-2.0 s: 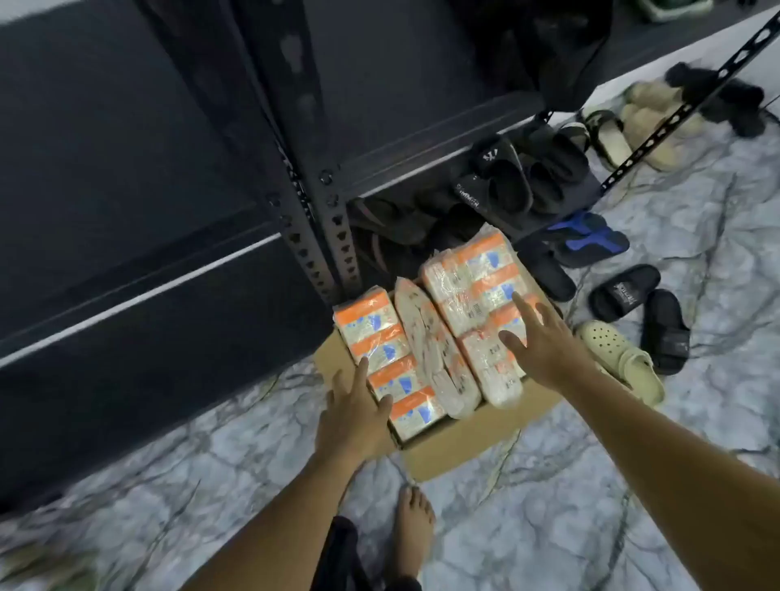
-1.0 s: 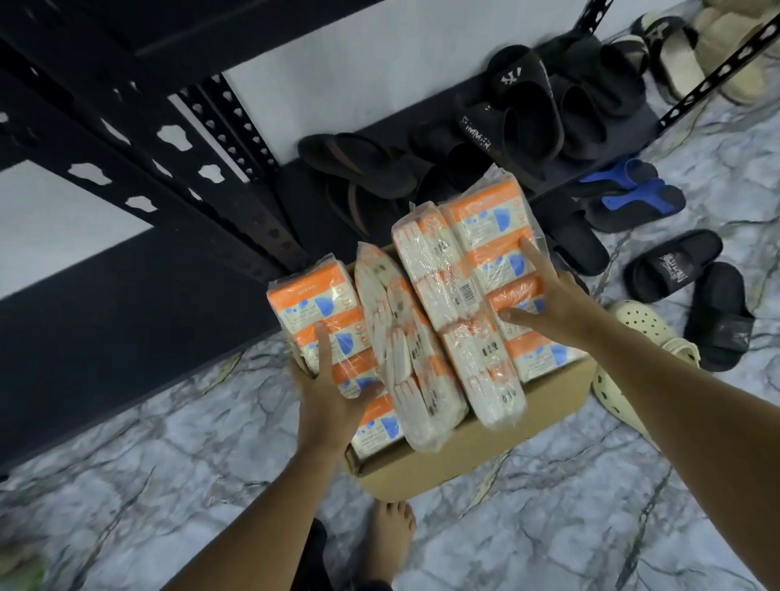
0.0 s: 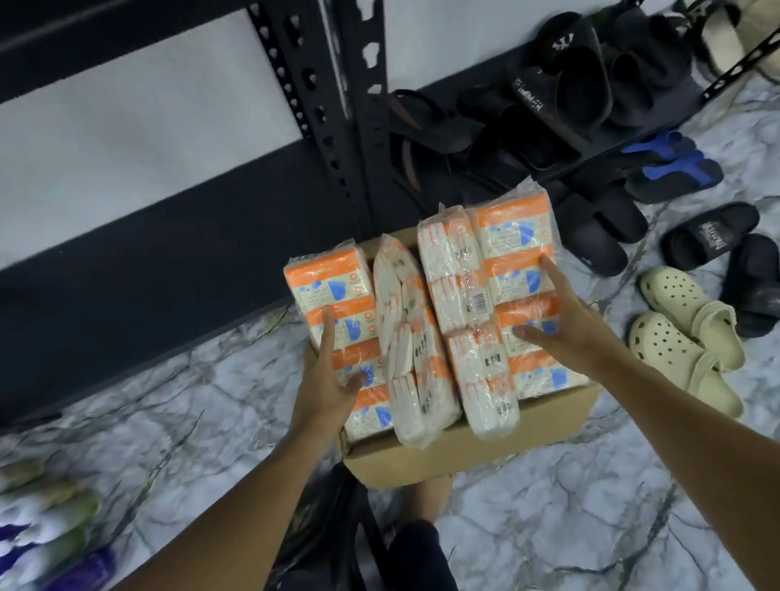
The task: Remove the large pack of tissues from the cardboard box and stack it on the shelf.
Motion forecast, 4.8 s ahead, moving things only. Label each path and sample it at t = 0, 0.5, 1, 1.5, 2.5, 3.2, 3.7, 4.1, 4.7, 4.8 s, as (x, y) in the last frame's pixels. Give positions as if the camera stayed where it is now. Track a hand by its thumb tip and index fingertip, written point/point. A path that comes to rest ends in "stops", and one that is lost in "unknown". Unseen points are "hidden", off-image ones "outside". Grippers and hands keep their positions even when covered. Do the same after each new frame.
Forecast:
cardboard box: (445, 366) (292, 421) (167, 451) (153, 452) (171, 491) (171, 491) (171, 491) (171, 491) hidden hidden
large orange-and-white tissue pack: (344, 339) (182, 406) (48, 451) (42, 457) (58, 451) (55, 465) outside outside hidden hidden
large orange-and-white tissue pack: (526, 292) (371, 343) (233, 364) (222, 374) (240, 370) (244, 375) (191, 404) (61, 453) outside hidden
large crumpled tissue pack: (413, 341) (262, 394) (131, 426) (125, 434) (132, 438) (132, 438) (132, 438) (132, 438) (132, 438) hidden
large orange-and-white tissue pack: (468, 322) (311, 374) (178, 399) (172, 410) stops
left hand: (366, 367)/(323, 306) (217, 426)/(156, 371) (87, 465)/(12, 416) (56, 461)/(2, 423) (53, 405)/outside (24, 427)/outside outside outside unknown
right hand: (514, 329)/(542, 258) (364, 379)/(382, 307) (234, 402)/(236, 326) (212, 393)/(223, 327) (196, 329)/(210, 274) (204, 341)/(202, 297) (149, 376)/(130, 336) outside unknown

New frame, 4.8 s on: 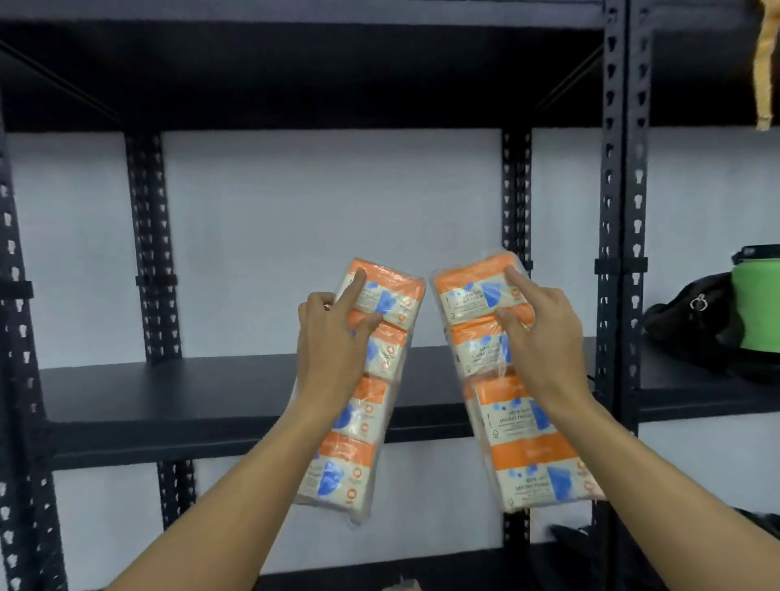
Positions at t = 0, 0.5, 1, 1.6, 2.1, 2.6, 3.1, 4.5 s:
large orange-and-white tissue pack: (360, 388) (389, 358) (397, 388) (403, 394) (405, 393) (403, 392) (402, 392) (384, 386)
large orange-and-white tissue pack: (512, 384) (495, 332) (495, 366) (501, 350) (502, 344) (500, 342) (504, 342) (483, 329)
left hand: (374, 307)/(356, 267) (396, 288)/(385, 272) (421, 324)/(423, 313) (421, 336)/(425, 335) (421, 335)/(427, 331) (420, 334)/(426, 331) (421, 334)/(425, 331) (333, 348)/(337, 345)
right hand: (506, 302)/(513, 263) (491, 279)/(491, 255) (482, 320)/(487, 311) (476, 341)/(493, 319) (489, 333)/(501, 323) (483, 349)/(494, 319) (494, 352)/(498, 317) (352, 333)/(389, 330)

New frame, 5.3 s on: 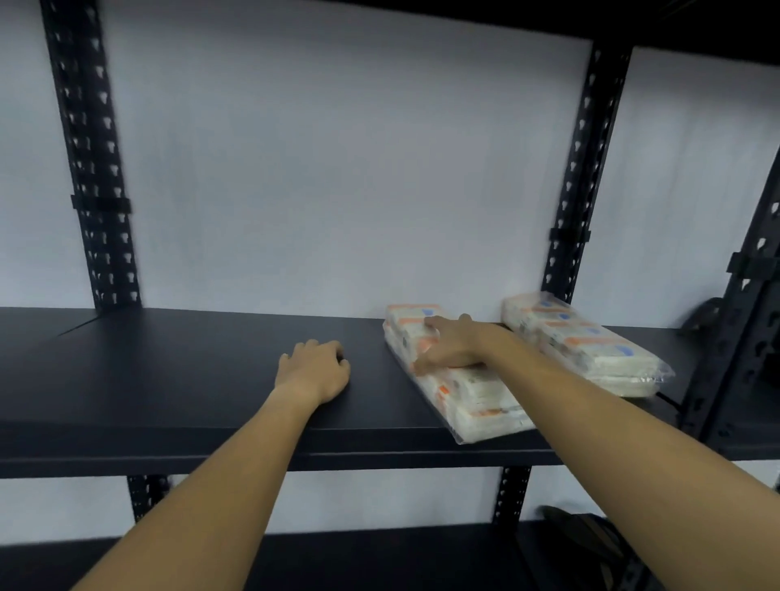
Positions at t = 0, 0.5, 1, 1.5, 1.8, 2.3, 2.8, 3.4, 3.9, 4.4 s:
large orange-and-white tissue pack: (453, 375) (536, 317) (587, 314) (579, 313) (581, 313) (581, 312) (574, 314) (594, 315) stops
left hand: (342, 357)/(341, 353) (419, 338)/(415, 328) (462, 350)/(454, 340) (462, 350)/(454, 339) (462, 351)/(454, 340) (462, 351)/(454, 340) (461, 351)/(454, 342) (461, 340)/(452, 321) (416, 377)/(417, 354) outside/(366, 566)
right hand: (414, 365)/(426, 318) (496, 295)/(498, 267) (558, 302)/(561, 280) (550, 301)/(548, 281) (547, 300)/(551, 278) (542, 293)/(551, 270) (562, 345)/(544, 287) (549, 313)/(547, 271) (475, 384)/(476, 336) outside

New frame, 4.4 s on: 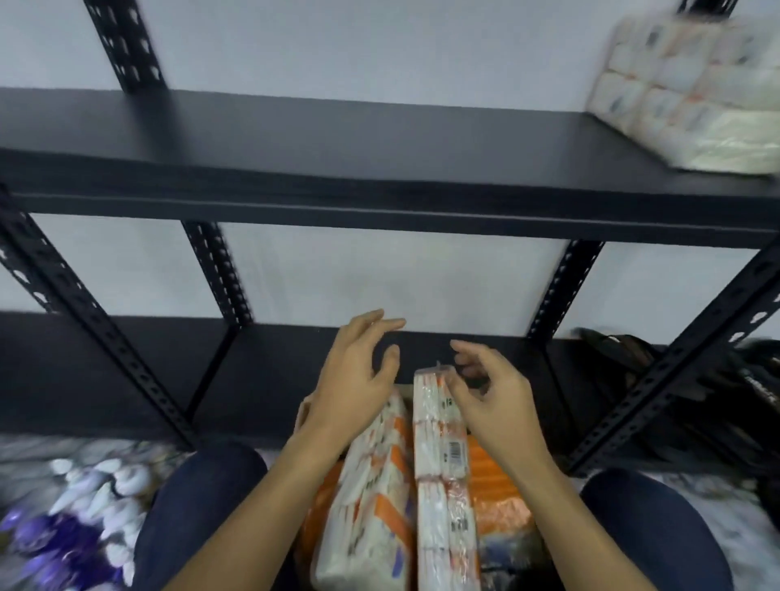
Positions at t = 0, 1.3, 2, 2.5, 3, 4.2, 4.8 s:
large crumpled tissue pack: (368, 500) (369, 502) (369, 475) (416, 400) (497, 54) (496, 142) (507, 126)
large orange-and-white tissue pack: (444, 481) (442, 493) (503, 493) (732, 384) (777, 103) (637, 149) outside
left hand: (393, 345)/(403, 316) (392, 424)/(389, 387) (379, 372)/(376, 322) (430, 174)/(421, 71) outside (511, 68)/(500, 79) (519, 64)/(509, 77)
right hand: (451, 375)/(451, 343) (436, 414)/(457, 371) (495, 392)/(554, 323) (668, 162)/outside outside (552, 125)/(591, 97) outside

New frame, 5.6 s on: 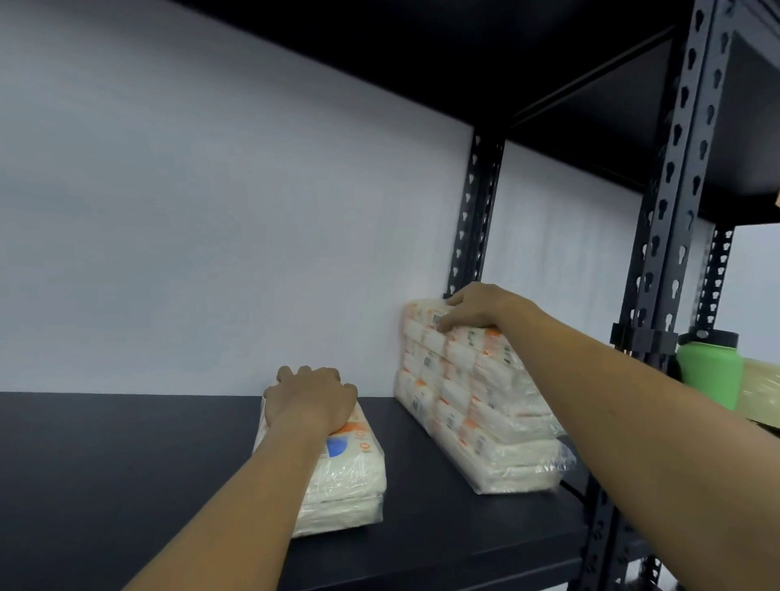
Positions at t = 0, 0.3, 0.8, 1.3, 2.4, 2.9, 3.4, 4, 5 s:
large crumpled tissue pack: (331, 463) (332, 463) (331, 463) (330, 461) (317, 451) (310, 454) (337, 435) (470, 242) (478, 299)
left hand: (338, 381)/(334, 384) (340, 380)/(335, 383) (340, 380)/(335, 381) (339, 379)/(334, 380) (224, 371)/(230, 373) (183, 453)/(185, 447) (191, 431)/(205, 408) (334, 410)/(328, 393) (340, 438)/(330, 431)
right hand: (437, 326)/(449, 305) (435, 324)/(446, 308) (435, 328)/(451, 314) (437, 323)/(451, 298) (344, 367)/(364, 353) (251, 466)/(301, 402) (297, 438)/(308, 382) (450, 270)/(440, 220) (463, 294)/(455, 270)

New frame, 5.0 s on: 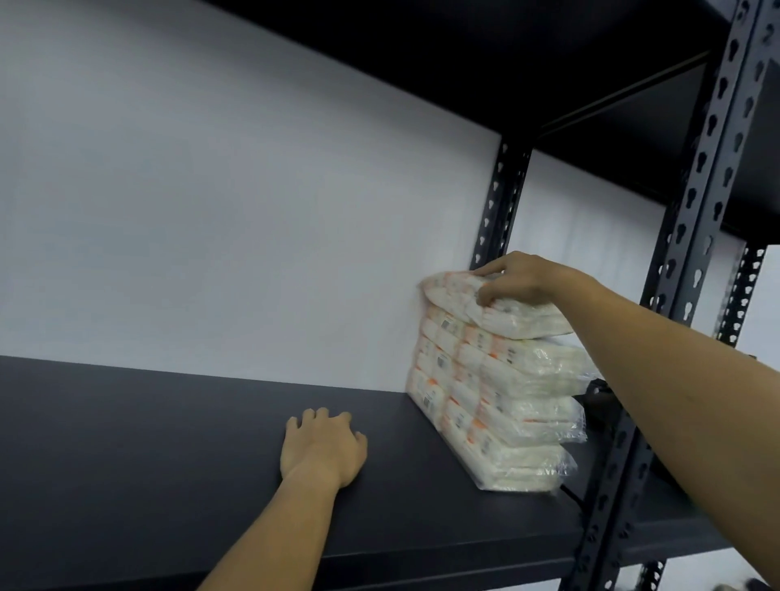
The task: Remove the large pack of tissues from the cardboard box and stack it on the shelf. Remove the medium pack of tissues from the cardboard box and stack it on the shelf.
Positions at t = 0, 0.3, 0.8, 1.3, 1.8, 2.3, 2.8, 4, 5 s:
left hand: (355, 427)/(346, 420) (355, 427)/(347, 420) (356, 427)/(348, 420) (355, 427)/(348, 419) (353, 417)/(350, 405) (340, 460)/(336, 424) outside outside outside
right hand: (479, 301)/(473, 276) (484, 297)/(475, 277) (484, 300)/(477, 279) (487, 315)/(479, 277) (488, 292)/(483, 262) (427, 468)/(425, 410) outside outside outside

